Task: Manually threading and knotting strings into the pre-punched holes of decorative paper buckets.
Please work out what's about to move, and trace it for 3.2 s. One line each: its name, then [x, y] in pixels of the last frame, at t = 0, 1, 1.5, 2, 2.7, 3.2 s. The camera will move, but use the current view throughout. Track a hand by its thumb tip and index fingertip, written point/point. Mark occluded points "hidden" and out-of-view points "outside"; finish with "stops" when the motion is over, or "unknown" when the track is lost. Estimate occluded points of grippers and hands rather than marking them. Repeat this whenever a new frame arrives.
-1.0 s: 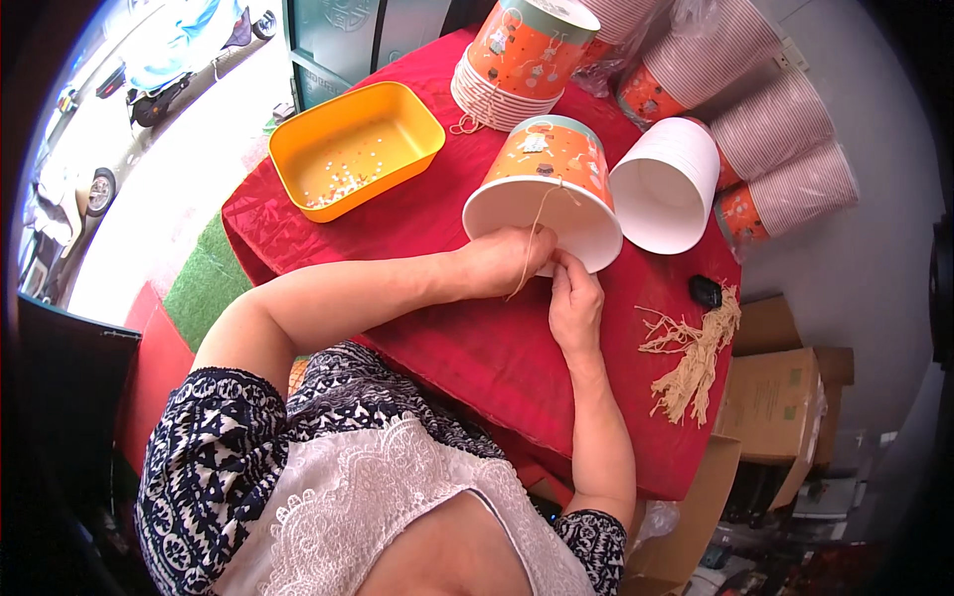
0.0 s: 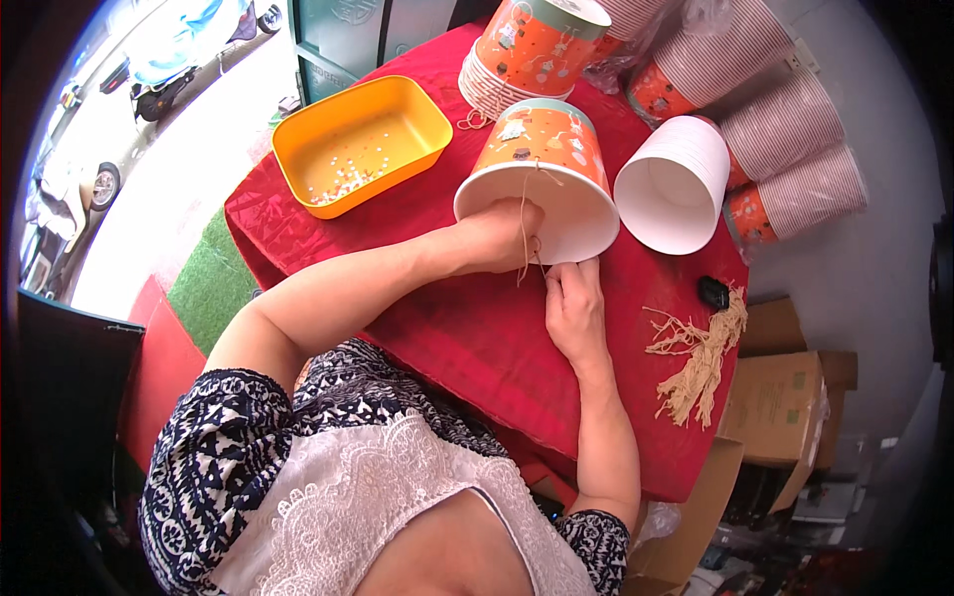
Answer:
tan handle string: [523, 231] [542, 232] [546, 239] [557, 238] [566, 240] [559, 238]
left hand: [531, 241]/[530, 238] [553, 246]/[540, 257] [550, 244]/[540, 254] [550, 243]/[538, 255] [540, 270]/[541, 267] [542, 262]/[543, 264]
right hand: [557, 277]/[557, 266] [559, 281]/[567, 279] [573, 272]/[575, 277] [572, 294]/[575, 289] [554, 275]/[555, 269] [579, 275]/[580, 274]

